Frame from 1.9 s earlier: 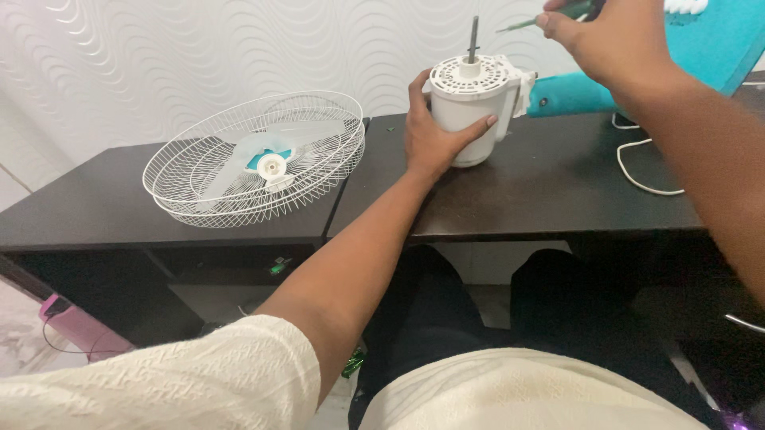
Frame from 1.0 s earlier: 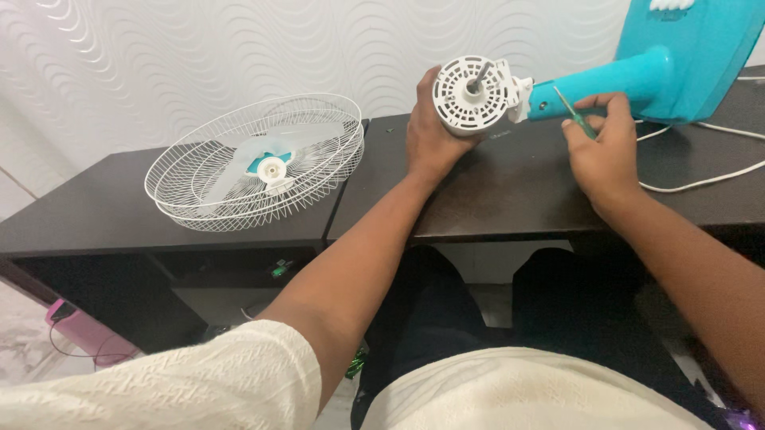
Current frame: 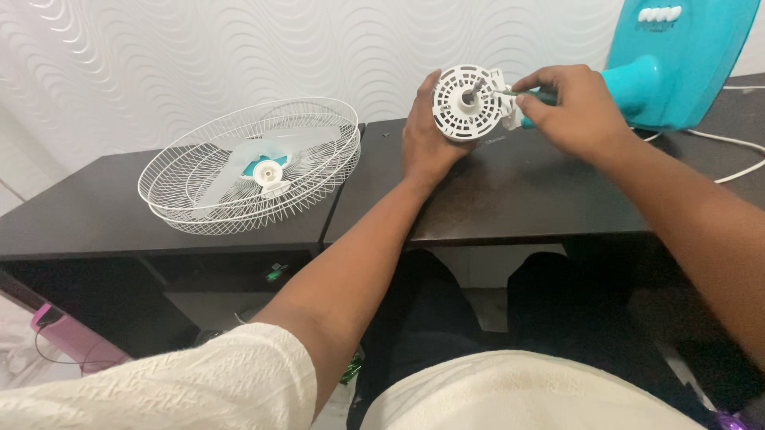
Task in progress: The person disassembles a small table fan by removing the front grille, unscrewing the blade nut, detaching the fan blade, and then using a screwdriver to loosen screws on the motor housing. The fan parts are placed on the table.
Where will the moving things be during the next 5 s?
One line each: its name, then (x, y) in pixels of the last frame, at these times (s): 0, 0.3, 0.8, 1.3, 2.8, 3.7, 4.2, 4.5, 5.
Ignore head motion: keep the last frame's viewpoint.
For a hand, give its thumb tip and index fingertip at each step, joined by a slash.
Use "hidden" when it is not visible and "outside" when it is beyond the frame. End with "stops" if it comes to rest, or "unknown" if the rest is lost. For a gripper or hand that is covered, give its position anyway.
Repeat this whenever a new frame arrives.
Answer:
teal table fan body with white motor housing: (616, 88) (613, 89) (607, 90) (572, 105) (570, 104) (569, 96) stops
green-handled screwdriver: (526, 94) (514, 97) (512, 100) (498, 85) (480, 82) (499, 66) (502, 56) (493, 57) (489, 41)
left hand: (484, 139)/(436, 70) (487, 137)/(437, 69) (485, 137)/(437, 70) (482, 136)/(437, 69) (477, 132)/(431, 68) (480, 138)/(436, 69) (479, 137)/(426, 68) (477, 126)/(420, 78) (476, 124)/(422, 78)
right hand: (517, 97)/(518, 85) (518, 96)/(518, 95) (512, 91)/(515, 107) (498, 80)/(513, 89) (514, 75)/(495, 82) (511, 60)/(501, 53) (498, 67)/(500, 49) (499, 49)/(502, 37) (496, 44)/(484, 40)

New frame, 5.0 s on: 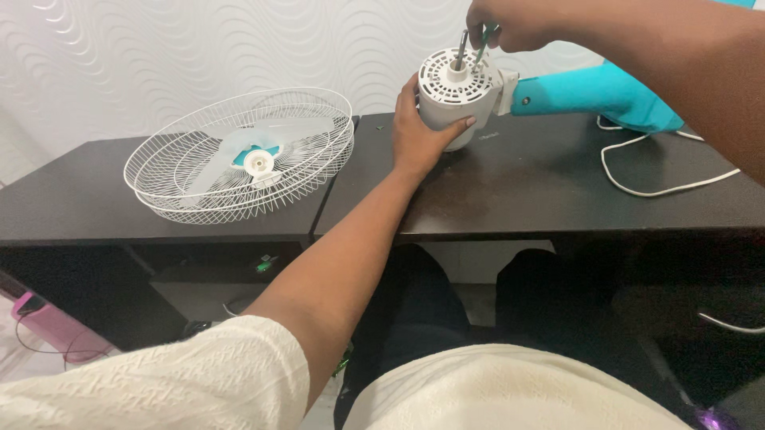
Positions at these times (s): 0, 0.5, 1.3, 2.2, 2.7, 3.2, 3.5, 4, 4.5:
right hand: (493, 42)/(481, 37) (492, 46)/(495, 34) (483, 34)/(502, 29) (477, 28)/(495, 23) (483, 42)/(484, 34) (472, 25)/(474, 18) (479, 33)/(472, 25) (480, 25)/(469, 22) (485, 28)/(476, 21)

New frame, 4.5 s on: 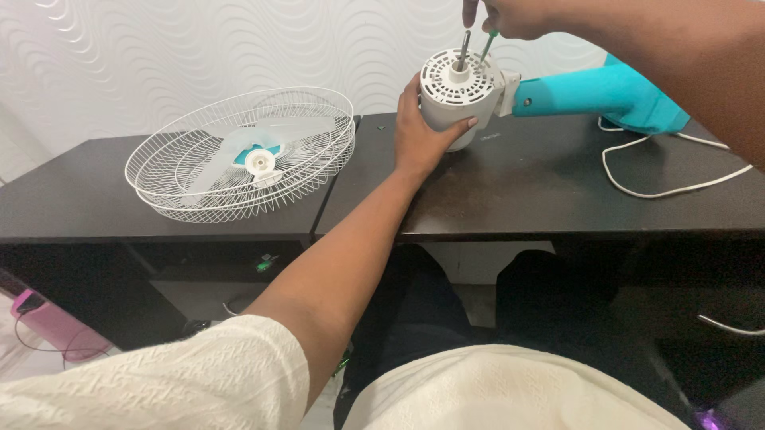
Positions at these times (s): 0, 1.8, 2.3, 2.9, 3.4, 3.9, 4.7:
green-handled screwdriver: (491, 37) hidden hidden (491, 24) (488, 21) (487, 14) (492, 20)

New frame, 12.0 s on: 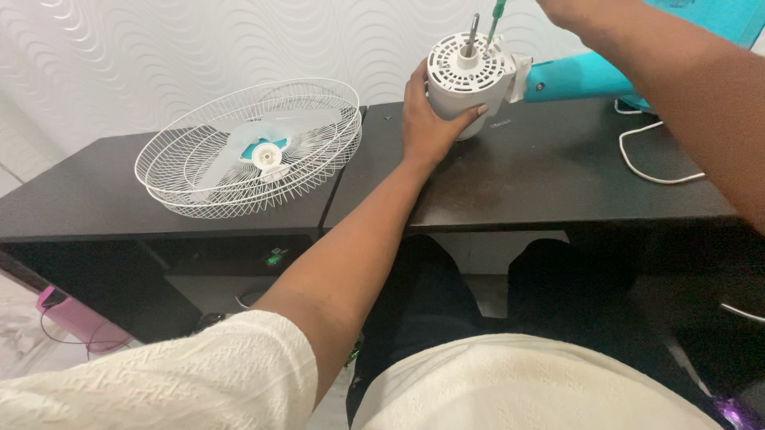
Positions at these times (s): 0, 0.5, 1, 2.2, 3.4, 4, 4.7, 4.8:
teal table fan body with white motor housing: (574, 78) (575, 79) (577, 82) (618, 82) (589, 91) (587, 88) stops
green-handled screwdriver: hidden hidden (494, 7) (525, 103) (541, 121) (515, 131) (526, 120) (527, 122)
left hand: (484, 111)/(426, 59) (485, 110)/(428, 58) (497, 105)/(452, 43) (493, 149)/(457, 62) (496, 136)/(440, 58) (492, 138)/(442, 64) stops

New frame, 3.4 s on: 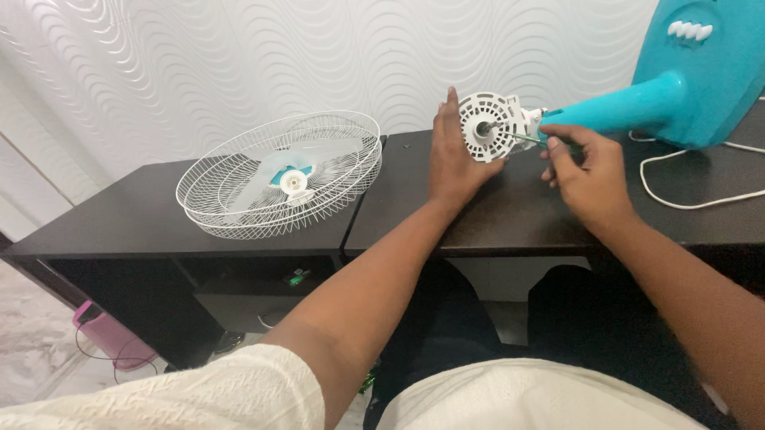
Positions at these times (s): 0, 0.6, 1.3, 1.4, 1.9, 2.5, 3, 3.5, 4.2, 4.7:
green-handled screwdriver: (547, 143) (523, 152) (533, 143) (534, 144) (530, 145) (528, 144) (525, 135) (521, 125) (521, 135) (532, 139)
right hand: (547, 143)/(539, 129) (516, 156)/(526, 145) (525, 146)/(531, 131) (524, 145)/(529, 133) (519, 147)/(525, 133) (517, 149)/(519, 128) (513, 134)/(518, 126) (516, 132)/(518, 123) (512, 140)/(516, 128) (522, 135)/(527, 128)

